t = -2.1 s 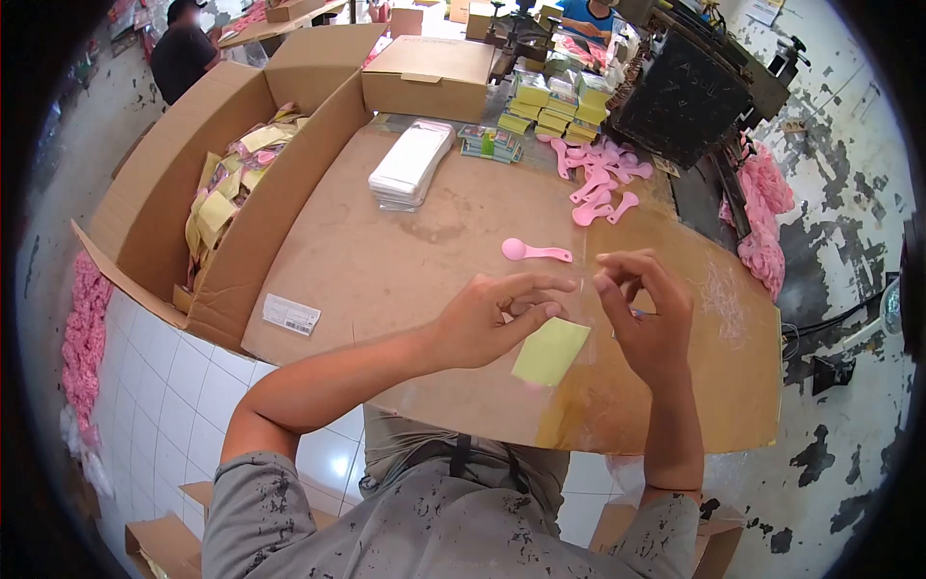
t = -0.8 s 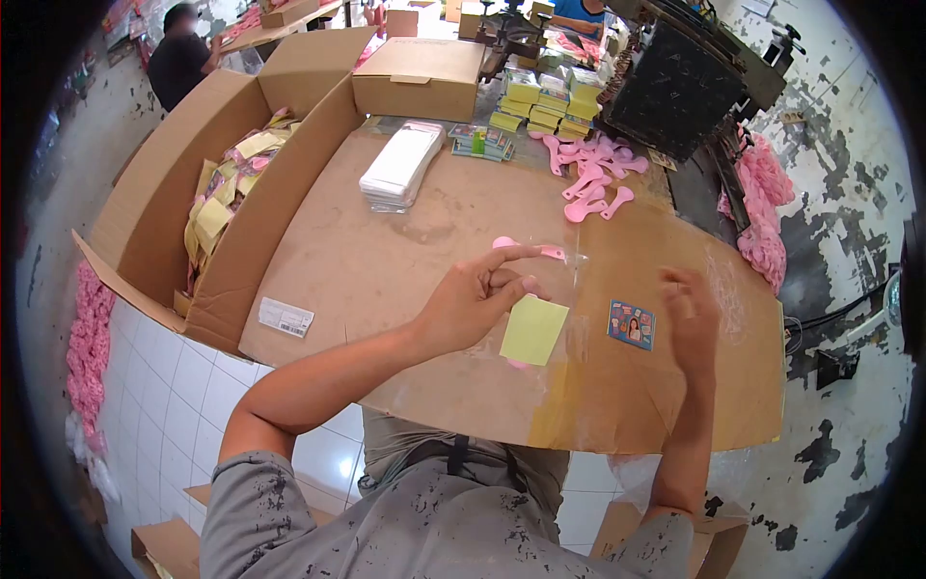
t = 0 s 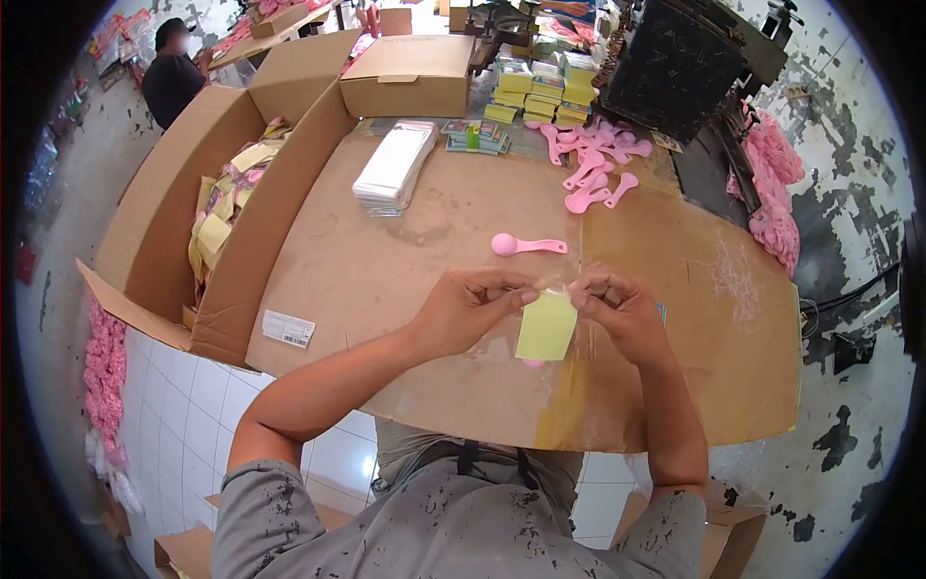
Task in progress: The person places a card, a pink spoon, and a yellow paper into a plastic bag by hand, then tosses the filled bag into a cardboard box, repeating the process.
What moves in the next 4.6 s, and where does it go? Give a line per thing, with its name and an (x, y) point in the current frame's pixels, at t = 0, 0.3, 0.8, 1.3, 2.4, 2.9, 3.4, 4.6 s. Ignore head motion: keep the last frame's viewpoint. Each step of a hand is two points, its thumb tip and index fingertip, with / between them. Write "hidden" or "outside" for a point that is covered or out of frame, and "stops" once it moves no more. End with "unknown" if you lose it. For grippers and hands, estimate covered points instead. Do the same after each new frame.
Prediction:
clear plastic bag: hidden hidden hidden hidden (518, 333) (490, 325) (490, 325) (504, 332)
blue picture card with yellow back: (660, 311) (660, 311) (660, 311) hidden (639, 318) (616, 306) (572, 274) (522, 307)
left hand: (522, 301)/(533, 288) (524, 303)/(539, 295) (527, 298)/(538, 287) (529, 308)/(538, 265) (529, 327)/(530, 310) (509, 308)/(520, 297) (518, 288)/(522, 277) (527, 301)/(539, 272)
right hand: (577, 302)/(570, 293) (588, 307)/(576, 302) (576, 316)/(571, 288) (576, 318)/(575, 271) (657, 324)/(659, 302) (648, 302)/(648, 291) (602, 271)/(598, 253) (561, 291)/(556, 278)

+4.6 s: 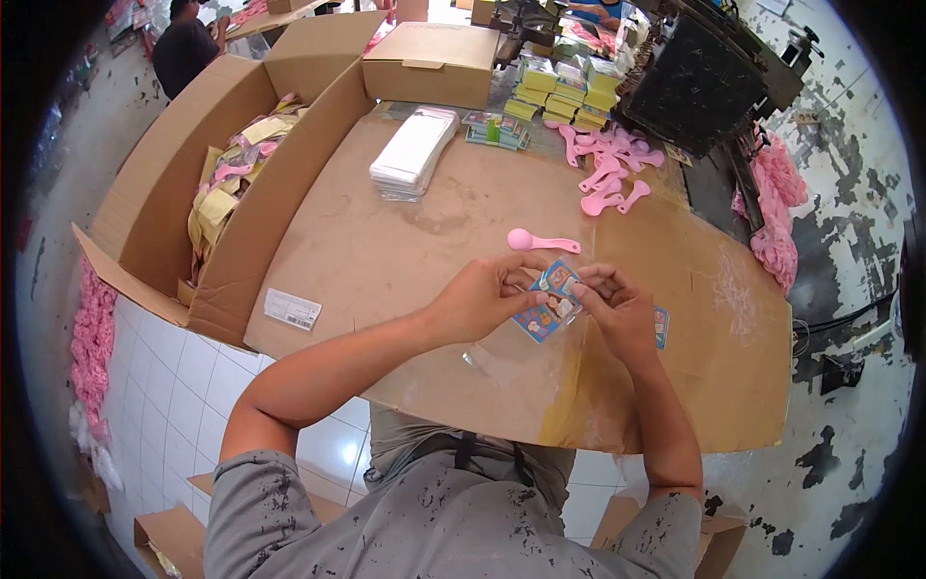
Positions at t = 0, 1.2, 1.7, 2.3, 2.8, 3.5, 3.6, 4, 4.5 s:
clear plastic bag: (518, 327) (527, 324) (578, 339) (548, 332) (528, 352) (542, 328) (544, 330) (547, 323) (558, 329)
blue picture card with yellow back: (550, 303) (527, 328) (580, 341) (547, 338) (528, 355) (542, 328) (544, 331) (547, 323) (558, 327)
pink plastic spoon: (541, 242) (544, 309) (576, 346) (530, 364) (497, 376) (522, 359) (522, 363) (528, 359) (536, 364)
left hand: (546, 298)/(558, 270) (546, 295)/(554, 285) (544, 298)/(561, 267) (547, 303)/(565, 289) (544, 321)/(558, 276) (548, 291)/(555, 275) (550, 292)/(558, 279) (547, 290)/(560, 273) (542, 287)/(558, 289)
right hand: (577, 290)/(573, 277) (579, 286)/(572, 246) (593, 313)/(593, 304) (591, 279)/(591, 261) (572, 279)/(574, 265) (715, 290)/(722, 264) (649, 298)/(649, 271) (584, 300)/(576, 286) (591, 307)/(585, 301)

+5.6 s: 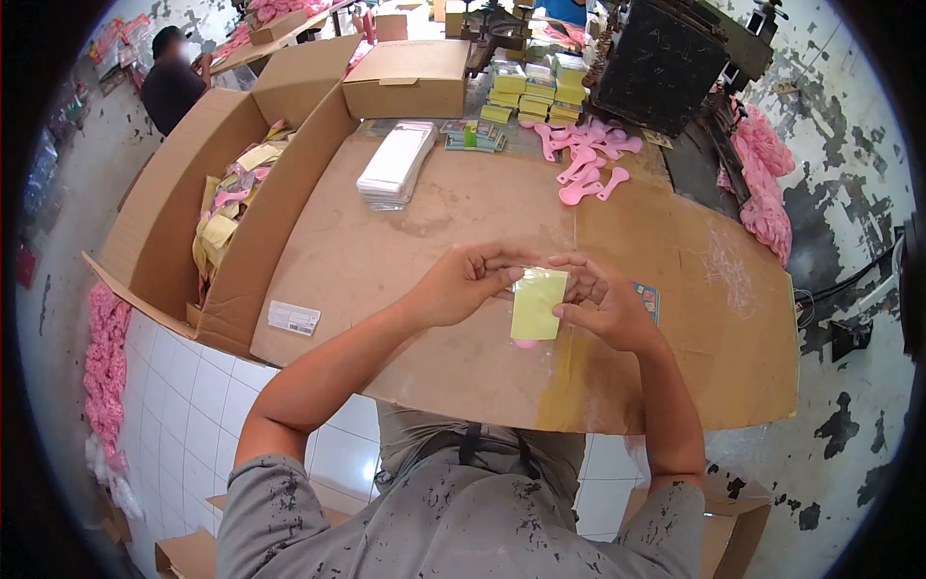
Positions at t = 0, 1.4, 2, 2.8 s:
left hand: (523, 274)/(538, 256) (388, 194)/(394, 180) (386, 171)/(393, 166) (389, 167)/(391, 166)
right hand: (558, 314)/(551, 263) (680, 282)/(682, 259) stops

